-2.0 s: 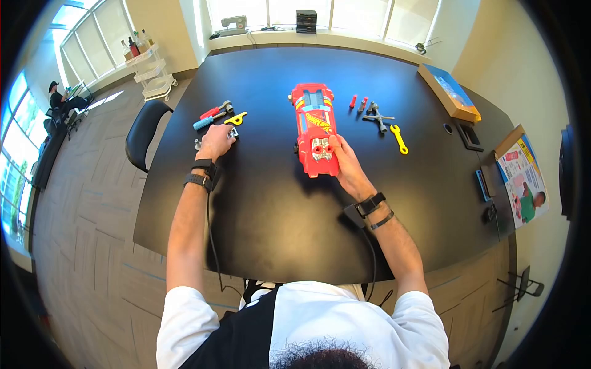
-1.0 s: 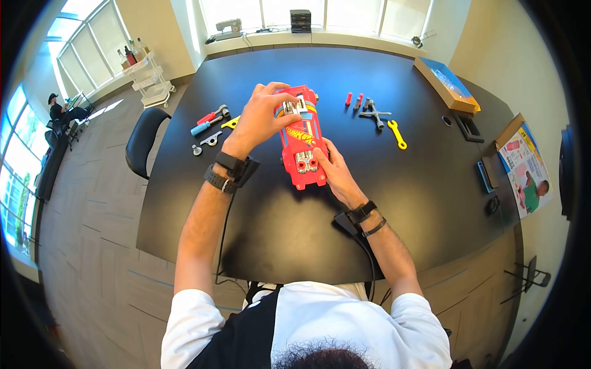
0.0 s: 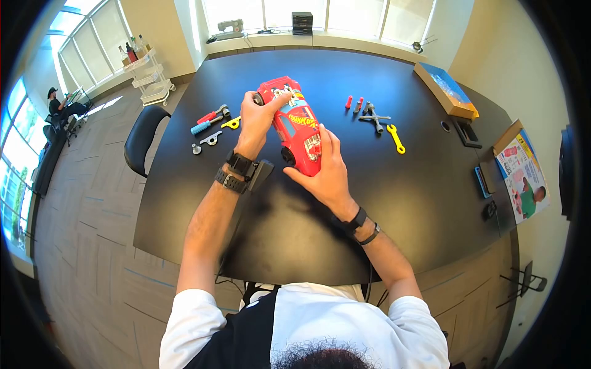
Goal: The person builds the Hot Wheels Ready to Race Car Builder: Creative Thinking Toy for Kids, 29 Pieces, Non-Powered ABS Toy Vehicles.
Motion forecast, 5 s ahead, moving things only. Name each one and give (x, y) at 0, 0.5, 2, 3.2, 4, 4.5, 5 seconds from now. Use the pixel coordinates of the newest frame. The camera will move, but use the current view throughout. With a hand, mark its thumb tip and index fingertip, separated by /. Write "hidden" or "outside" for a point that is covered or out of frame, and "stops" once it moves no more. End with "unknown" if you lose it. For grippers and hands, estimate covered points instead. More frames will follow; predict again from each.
red toy car with yellow underside: (295, 126) (315, 110) (309, 122) stops
gray bracket with ring hole: (211, 138) (211, 138) (214, 136) (300, 74) (305, 80) stops
gray plastic screw: (196, 149) (196, 149) (196, 149) (196, 149) (196, 149) (196, 147) (239, 91)
left hand: (288, 92)/(269, 90) (296, 103)/(286, 92) (212, 141)/(208, 140) (295, 81)/(288, 76) (208, 108)/(198, 98) (198, 148)/(190, 142) (246, 94)/(243, 87)
right hand: (294, 161)/(323, 121) (328, 139)/(315, 125) (321, 146)/(310, 140) (318, 151)/(311, 142) (323, 147)/(314, 140) stops

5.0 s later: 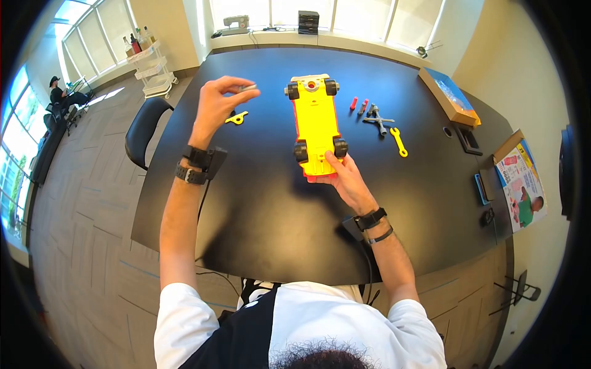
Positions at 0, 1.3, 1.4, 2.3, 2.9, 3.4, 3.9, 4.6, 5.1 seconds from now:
gray plastic screw: (248, 89) (309, 83) (309, 83) (313, 79) (315, 79) (317, 80) (318, 79) (318, 81) hidden
left hand: (254, 92)/(251, 85) (318, 86)/(307, 77) (317, 85)/(307, 77) (317, 84)/(290, 56) (316, 83)/(294, 58) (315, 83)/(294, 55) (315, 87)/(311, 69) (311, 85)/(314, 73) (271, 92)/(295, 129)
right hand: (328, 149)/(319, 143) (329, 149)/(318, 143) (329, 150)/(318, 144) (327, 152)/(319, 143) (327, 153)/(319, 143) (328, 153)/(319, 143) (328, 153)/(320, 143) (325, 154)/(316, 145) (329, 152)/(340, 115)

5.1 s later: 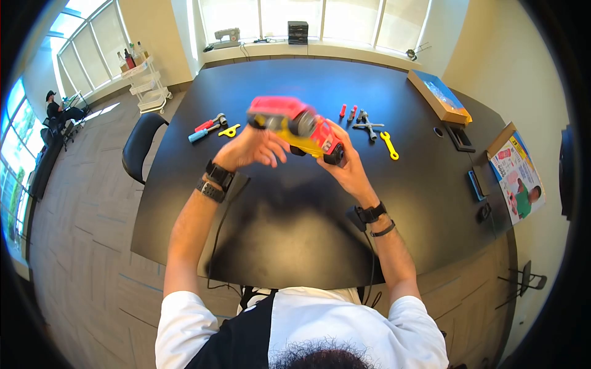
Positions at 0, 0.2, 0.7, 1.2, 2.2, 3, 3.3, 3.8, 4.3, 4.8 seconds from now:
red toy car with yellow underside: (295, 125) (296, 148) (304, 129) (308, 127) (297, 130) stops
silver toy engine piece: hidden (279, 156) (303, 161) (326, 150) (299, 156) (295, 140) stops
left hand: (260, 103)/(285, 138) (279, 125)/(297, 132) (292, 136)/(296, 119) (276, 114)/(293, 115) (295, 133)/(284, 123) (289, 132)/(289, 125) stops
right hand: (318, 158)/(327, 122) (326, 139)/(337, 102) (311, 149)/(307, 136) (331, 134)/(314, 132) (312, 144)/(314, 127) (305, 130)/(303, 129) stops

